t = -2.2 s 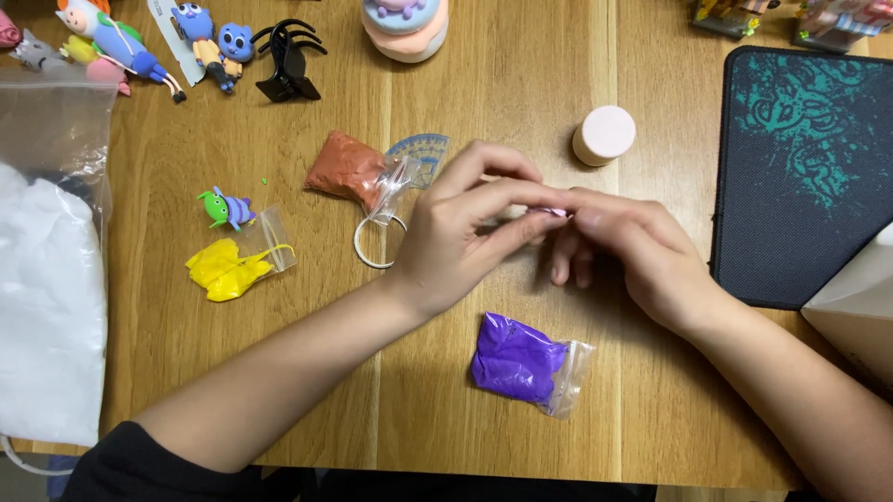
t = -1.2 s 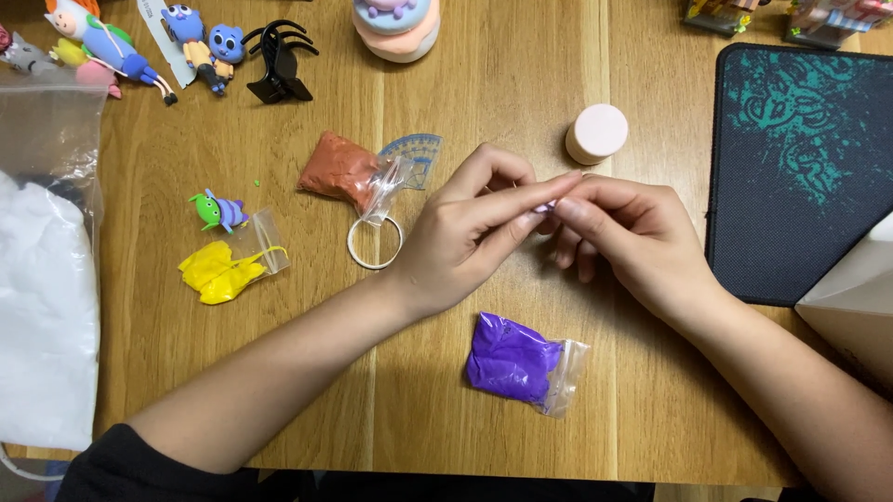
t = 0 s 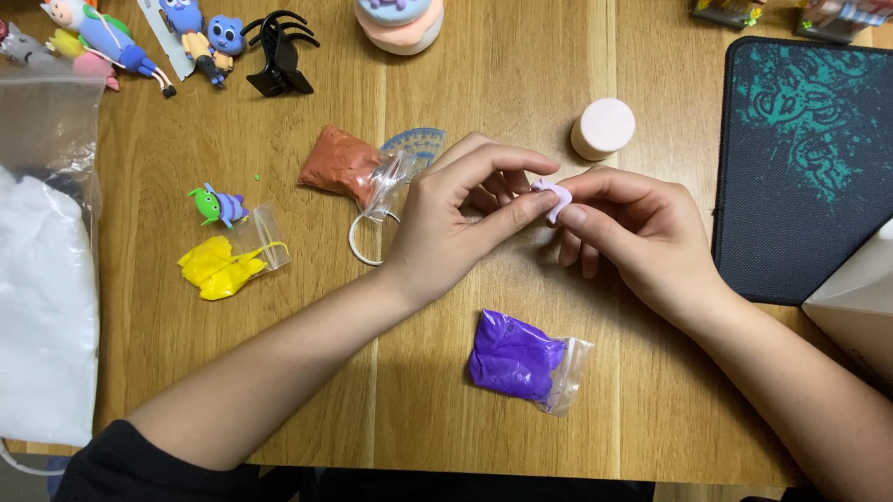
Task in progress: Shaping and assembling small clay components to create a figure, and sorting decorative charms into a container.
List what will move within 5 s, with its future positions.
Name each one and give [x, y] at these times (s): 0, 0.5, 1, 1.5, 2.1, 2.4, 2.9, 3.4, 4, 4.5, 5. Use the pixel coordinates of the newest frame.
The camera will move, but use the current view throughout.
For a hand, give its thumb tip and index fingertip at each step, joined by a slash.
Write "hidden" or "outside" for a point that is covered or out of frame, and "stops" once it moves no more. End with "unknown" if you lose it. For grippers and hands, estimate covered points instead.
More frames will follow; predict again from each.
small lilac clay piece: [555, 198] [589, 219] [558, 189] [562, 205] [565, 199] [557, 196] [564, 197] [551, 214] [561, 191] [563, 185] [569, 206]
left hand: [550, 199]/[552, 173] [560, 242]/[582, 211] [549, 202]/[550, 189] [559, 225]/[557, 204] [553, 216]/[553, 195] [544, 206]/[564, 181] [556, 228]/[572, 179] [542, 197]/[548, 219] [523, 172]/[525, 208] [537, 191]/[566, 180] [550, 202]/[541, 253]
right hand: [562, 210]/[547, 203] [590, 206]/[580, 225] [589, 207]/[557, 191] [567, 207]/[556, 215] [567, 214]/[560, 213] [566, 216]/[553, 201] [566, 208]/[560, 228] [549, 229]/[546, 187] [579, 198]/[594, 191] [583, 196]/[565, 146] [557, 226]/[533, 183]

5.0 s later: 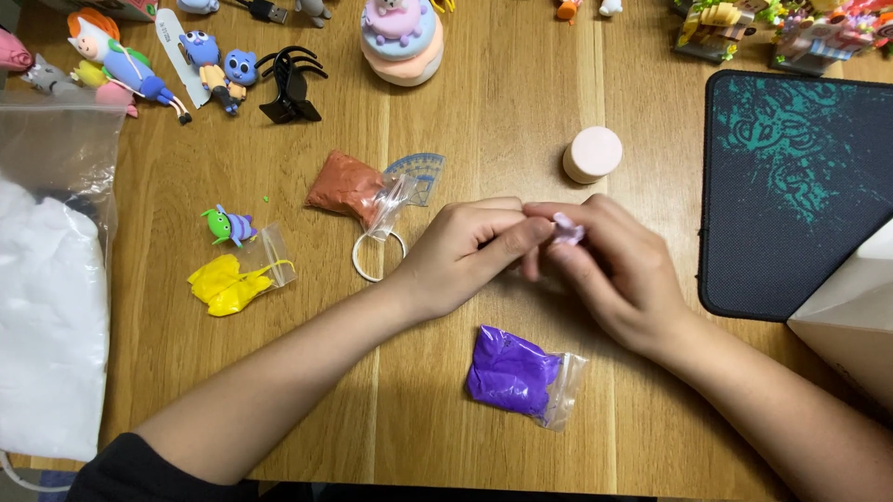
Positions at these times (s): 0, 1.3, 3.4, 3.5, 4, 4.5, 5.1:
small lilac clay piece: [565, 229] hidden [540, 246] [527, 242] [509, 244] hidden hidden
clear round tub of charms: hidden hidden outside outside outside outside [477, 58]
blue cat clay figure: hidden hidden hidden hidden outside outside [436, 44]
left hand: [547, 225]/[539, 273] [558, 277]/[501, 294] [535, 256]/[544, 242] [542, 258]/[544, 242] [540, 251]/[543, 235] [519, 256]/[527, 255] [420, 178]/[420, 155]
right hand: [554, 247]/[531, 207] [510, 292]/[516, 242] outside outside outside outside [514, 115]/[525, 124]

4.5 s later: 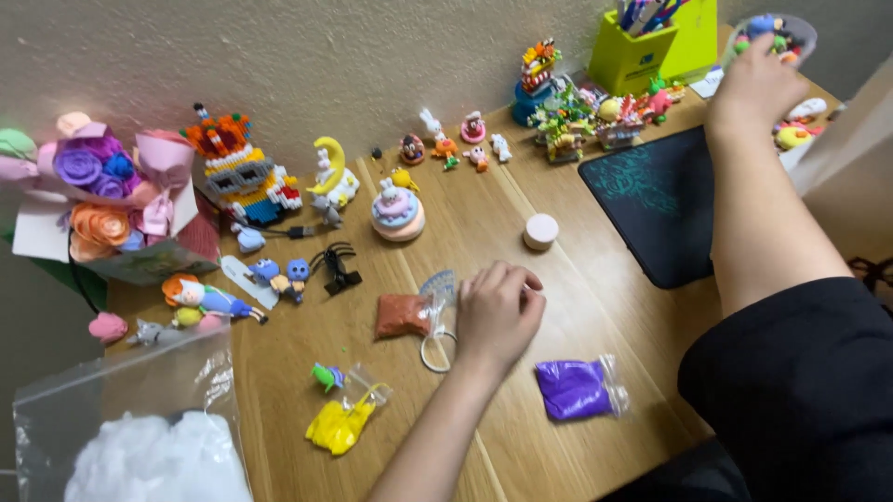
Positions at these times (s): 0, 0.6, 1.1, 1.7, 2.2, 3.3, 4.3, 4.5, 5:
clear round tub of charms: [772, 42] [453, 195] [471, 257] stops
pale pink layered clay cylinder: [540, 231] [540, 231] [540, 231] [540, 231] [538, 225] [560, 211] [536, 249] stops
blue cat clay figure: [762, 25] [430, 197] [449, 254] stops
left hand: [531, 294]/[535, 292] [443, 277]/[437, 263] [427, 260]/[422, 250] [471, 283]/[477, 263] [545, 326]/[487, 342] [525, 310]/[500, 321] [512, 323]/[508, 309] [508, 319]/[508, 305] [510, 319]/[502, 302]
right hand: [746, 79]/[758, 55] [489, 214]/[498, 216] [515, 271]/[512, 268] [536, 249]/[527, 197] [532, 246]/[538, 202] [574, 210]/[540, 226] [541, 273]/[522, 235] [544, 278]/[516, 228] [541, 275]/[524, 236]

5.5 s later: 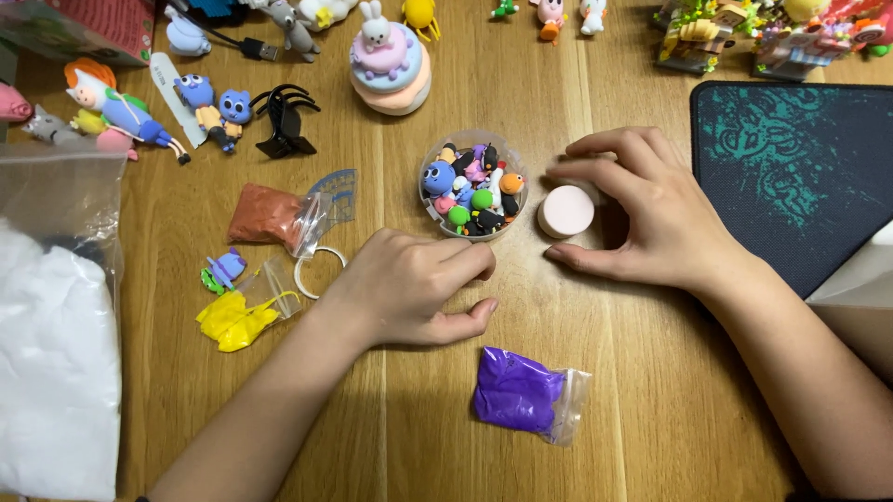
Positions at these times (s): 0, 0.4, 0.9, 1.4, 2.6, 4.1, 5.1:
blue cat clay figure: [440, 174] [440, 174] [440, 174] [440, 174] [443, 177] [438, 182] [591, 129]
left hand: [488, 299]/[469, 271] [468, 254]/[457, 254] [486, 248]/[411, 128] [497, 248]/[428, 134] [486, 251]/[474, 203] [480, 242]/[438, 138] [492, 252]/[436, 139]
right hand: [553, 256]/[548, 172] [556, 250]/[559, 191] [556, 248]/[563, 187] [563, 226]/[577, 153] [565, 211]/[571, 183] [445, 201]/[464, 159] [604, 143]/[610, 111]

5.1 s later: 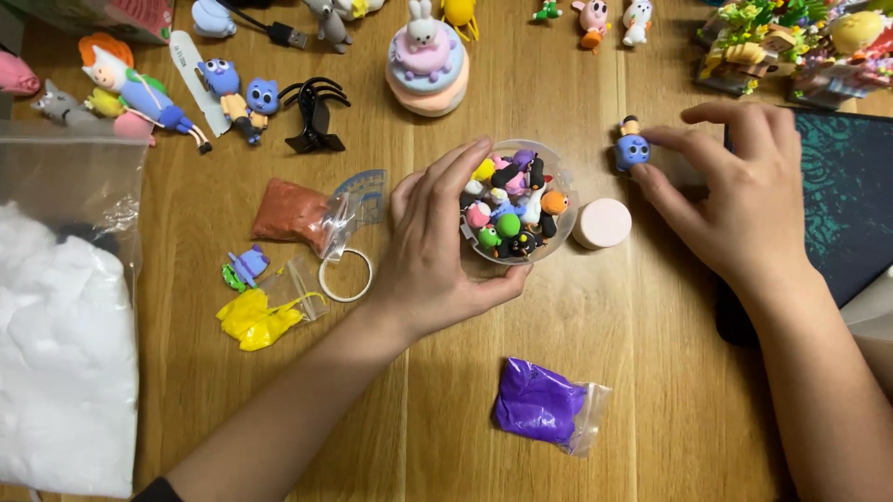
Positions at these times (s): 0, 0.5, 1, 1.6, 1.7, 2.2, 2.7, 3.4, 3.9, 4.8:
clear round tub of charms: [515, 202] [514, 197] [515, 196] [520, 199] [518, 200] [515, 202] [495, 185] [509, 190] stops
blue cat clay figure: [631, 148] [626, 154] [626, 154] [626, 154] [626, 154] [626, 154] [626, 154] [626, 154] [632, 148] [488, 190]
tiny white clay rabbit: [534, 208] [534, 202] [534, 199] [535, 201] [535, 202] [535, 204] [653, 171] hidden hidden [663, 194]
left hand: [522, 266]/[481, 152] [523, 262]/[481, 148] [524, 259]/[482, 150] [524, 262]/[496, 165] [529, 261]/[503, 169] [539, 264]/[489, 157] [514, 235]/[459, 137] [516, 249]/[475, 141] [517, 244]/[472, 139] [524, 248]/[469, 137]

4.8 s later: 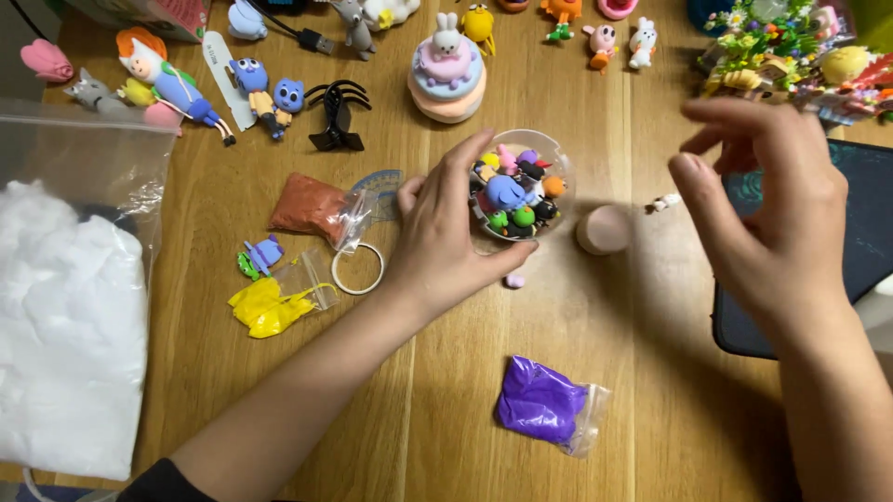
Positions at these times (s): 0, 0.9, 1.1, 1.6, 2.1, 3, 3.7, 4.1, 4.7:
clear round tub of charms: [518, 187] [523, 187] [528, 188] [530, 190] [543, 190] [631, 140] [636, 151] stops
blue cat clay figure: [502, 188] [505, 175] [510, 174] [511, 175] [525, 174] [619, 114] [632, 101] [632, 101] hidden
tiny white clay rabbit: [663, 204] [663, 204] [663, 204] [664, 202] [682, 196] [686, 181] [699, 199] [640, 212] [619, 219]
left hand: [531, 249]/[485, 139] [524, 239]/[483, 139] [522, 244]/[490, 144] [519, 250]/[498, 147] [531, 238]/[510, 148] [600, 184]/[606, 98] [603, 229]/[602, 196] [600, 238]/[604, 203] [597, 236]/[610, 226]
right hand: [676, 159]/[684, 119] [663, 230]/[656, 192] [667, 235]/[658, 187] [676, 220]/[662, 185] [676, 209]/[692, 195] [712, 184]/[677, 166] [715, 204]/[694, 210] [648, 224]/[638, 210] [627, 229]/[620, 210]

